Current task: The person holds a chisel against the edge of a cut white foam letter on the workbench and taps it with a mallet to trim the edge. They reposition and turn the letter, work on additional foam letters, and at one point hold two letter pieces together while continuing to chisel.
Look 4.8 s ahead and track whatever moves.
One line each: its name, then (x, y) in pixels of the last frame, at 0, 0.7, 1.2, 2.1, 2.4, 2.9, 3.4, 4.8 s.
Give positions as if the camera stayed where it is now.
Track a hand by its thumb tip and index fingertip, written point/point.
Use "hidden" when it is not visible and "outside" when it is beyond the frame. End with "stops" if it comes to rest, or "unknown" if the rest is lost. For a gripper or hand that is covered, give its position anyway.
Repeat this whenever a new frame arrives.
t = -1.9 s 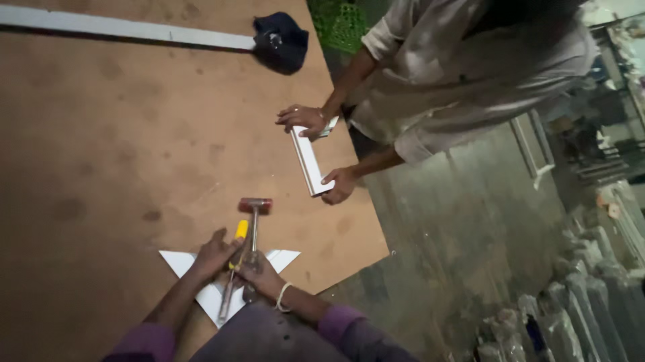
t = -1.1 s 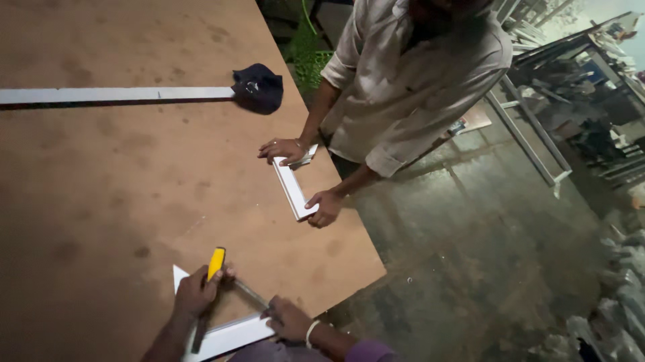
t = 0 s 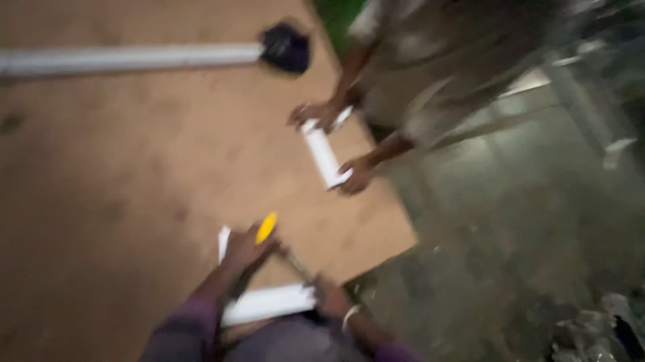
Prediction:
yellow-handled chisel: (256, 249) (247, 247) (251, 249) (254, 253) (252, 256) (254, 264) (250, 260) (239, 259)
red-headed mallet: (299, 269) (292, 279) (290, 276) (324, 231) (324, 234) (313, 251) (316, 250) (320, 236)
white L-shaped piece: (237, 307) (229, 307) (233, 305) (231, 308) (227, 307) (226, 309) (222, 305) (213, 303)
left hand: (284, 235)/(267, 215) (264, 241)/(256, 218) (263, 238)/(256, 219) (268, 247)/(263, 232) (266, 249)/(262, 233) (265, 259)/(262, 247) (266, 255)/(263, 239) (257, 251)/(250, 238)
right hand: (304, 293)/(303, 283) (296, 300)/(296, 286) (297, 297)/(301, 287) (329, 235)/(319, 248) (329, 235)/(324, 250) (320, 258)/(317, 272) (322, 257)/(315, 268) (335, 246)/(327, 255)

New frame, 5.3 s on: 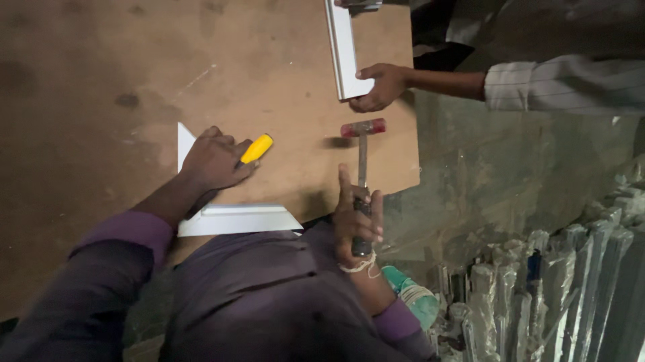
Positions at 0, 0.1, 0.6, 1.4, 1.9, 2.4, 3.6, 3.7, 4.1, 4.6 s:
yellow-handled chisel: (235, 169) (236, 171) (244, 163) (245, 173) (247, 182) (251, 182) (239, 163) (239, 163) (241, 164) (245, 170)
red-headed mallet: (362, 181) (366, 182) (356, 182) (342, 166) (335, 161) (350, 157) (315, 186) (313, 186) (317, 185) (337, 157)
white L-shaped piece: (200, 219) (200, 219) (211, 223) (214, 232) (214, 236) (216, 234) (223, 227) (222, 225) (221, 223) (222, 228)
left hand: (256, 166)/(247, 149) (256, 168)/(247, 152) (261, 158)/(253, 140) (265, 166)/(257, 150) (266, 177)/(258, 154) (267, 179)/(259, 162) (255, 157)/(249, 133) (253, 162)/(247, 133) (254, 162)/(244, 132) (258, 169)/(253, 138)
right hand: (382, 191)/(370, 201) (387, 191)/(374, 203) (372, 192)/(362, 201) (348, 178)/(335, 186) (338, 174)/(330, 180) (346, 172)/(338, 181) (317, 206)/(320, 202) (314, 207)/(317, 201) (315, 203)/(319, 198) (342, 171)/(333, 183)

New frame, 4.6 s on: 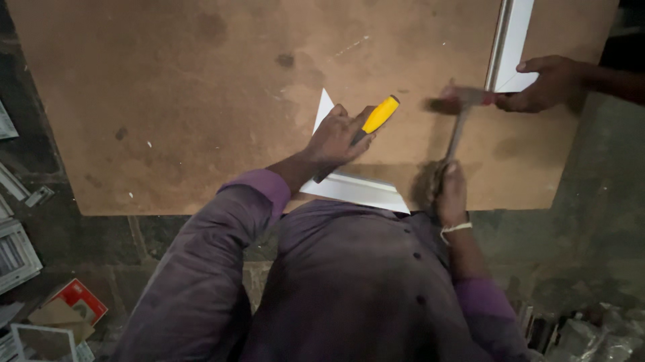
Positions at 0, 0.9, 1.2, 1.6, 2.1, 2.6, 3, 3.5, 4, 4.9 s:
yellow-handled chisel: (358, 138) (365, 144) (362, 145) (354, 148) (351, 147) (349, 148) (347, 152) (348, 154) (353, 143) (357, 141)
red-headed mallet: (453, 149) (488, 137) (456, 148) (448, 153) (472, 148) (421, 158) (414, 163) (433, 161) (472, 157) (437, 174)
left hand: (370, 141)/(374, 110) (377, 148)/(381, 119) (373, 148)/(376, 123) (361, 154)/(361, 137) (360, 151)/(364, 124) (362, 149)/(362, 130) (360, 151)/(358, 134) (359, 153)/(360, 134) (363, 145)/(363, 127) (370, 142)/(373, 116)
right hand: (453, 164)/(439, 174) (484, 153)/(466, 162) (455, 156)/(452, 164) (450, 164)/(447, 161) (464, 159)/(448, 170) (432, 167)/(429, 172) (425, 177)/(426, 173) (438, 173)/(435, 176) (465, 171)/(453, 179) (434, 182)/(425, 192)

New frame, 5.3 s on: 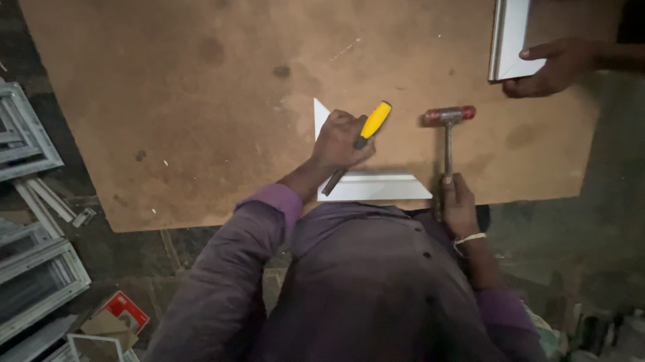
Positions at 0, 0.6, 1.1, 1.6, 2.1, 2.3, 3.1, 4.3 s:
yellow-handled chisel: (359, 144) (360, 146) (358, 149) (354, 147) (354, 150) (356, 153) (356, 156) (352, 157)
red-headed mallet: (448, 166) (468, 112) (502, 113) (469, 134) (510, 121) (506, 125) (433, 161) (515, 138)
left hand: (371, 141)/(367, 120) (371, 146)/(369, 131) (370, 149)/(365, 134) (366, 145)/(365, 132) (366, 151)/(365, 133) (366, 153)/(367, 130) (366, 154)/(368, 130) (364, 156)/(361, 139)
right hand: (448, 175)/(442, 186) (468, 121)/(461, 132) (487, 125)/(474, 147) (467, 141)/(455, 153) (508, 130)/(488, 140) (505, 134)/(486, 143) (446, 166)/(447, 164) (504, 152)/(486, 157)

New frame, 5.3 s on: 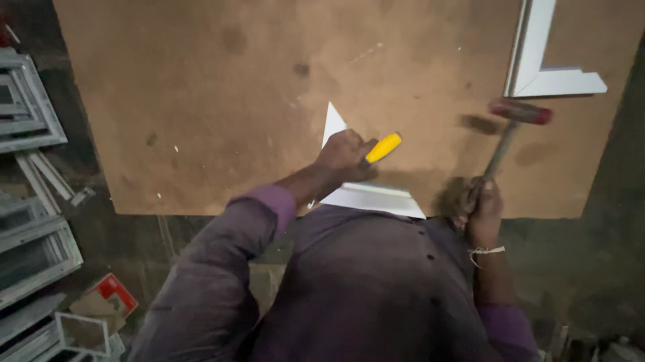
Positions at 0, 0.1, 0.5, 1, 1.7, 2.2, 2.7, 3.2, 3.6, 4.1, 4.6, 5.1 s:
yellow-handled chisel: (361, 166) (357, 164) (352, 159) (353, 159) (285, 140) (237, 159) (310, 111) (309, 144) (335, 140) (372, 140) (368, 136) (362, 140)
red-headed mallet: (494, 166) (511, 165) (417, 176) (430, 167) (464, 124) stops
white L-shaped piece: (337, 195) (335, 195) (334, 193) (336, 189) (334, 176) (344, 114) (347, 116) (322, 115) (336, 167) (322, 186) (323, 190) (319, 196)
left hand: (373, 167)/(372, 146) (370, 167)/(370, 147) (368, 160)/(368, 141) (369, 158)/(368, 143) (280, 97)/(296, 102) (210, 130)/(225, 121) (329, 110)/(317, 89) (329, 142)/(313, 135) (349, 139)/(341, 116) (386, 146)/(387, 120) (381, 136)/(375, 110) (372, 141)/(366, 116)
right hand: (492, 185)/(472, 189) (507, 180)/(487, 184) (430, 195)/(428, 197) (438, 181)/(442, 183) (378, 202)/(379, 175) (383, 162)/(369, 157) (380, 169)/(394, 135) (364, 101)/(363, 72) (367, 191)/(356, 160) (375, 202)/(352, 179) (371, 203)/(355, 181) (370, 205)/(358, 185)

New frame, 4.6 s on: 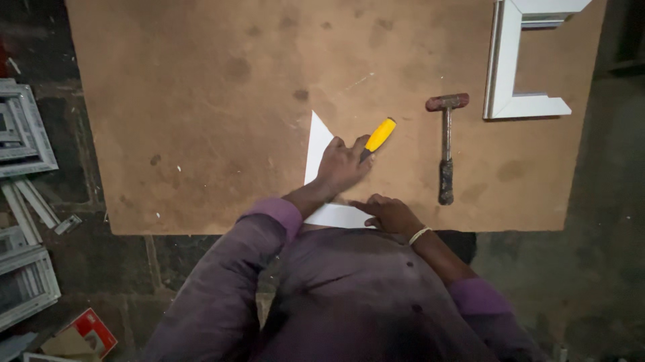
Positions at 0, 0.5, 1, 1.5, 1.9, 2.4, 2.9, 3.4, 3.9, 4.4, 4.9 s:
yellow-handled chisel: (362, 159) (356, 162) (354, 162) (354, 164) (355, 164) (355, 165) (359, 166) (358, 164) (358, 166) (359, 171) (360, 174)
red-headed mallet: (446, 147) (446, 147) (446, 147) (446, 147) (446, 147) (446, 147) (449, 147) (448, 147) (455, 146) (477, 144) (479, 156)
left hand: (373, 158)/(367, 136) (365, 164)/(359, 141) (363, 161)/(355, 144) (363, 163)/(355, 143) (363, 164)/(355, 143) (364, 165)/(357, 144) (367, 167)/(358, 153) (367, 166)/(358, 151) (367, 167)/(360, 152) (368, 173)/(364, 159) (365, 176)/(362, 162)
right hand: (366, 223)/(350, 202) (365, 225)/(353, 205) (365, 226)/(353, 207) (364, 225)/(352, 206) (364, 227)/(351, 207) (434, 157)/(471, 144) (441, 161)/(455, 150) (440, 161)/(454, 148) (465, 144)/(453, 155) (481, 152)/(467, 151) (482, 162)/(470, 161)

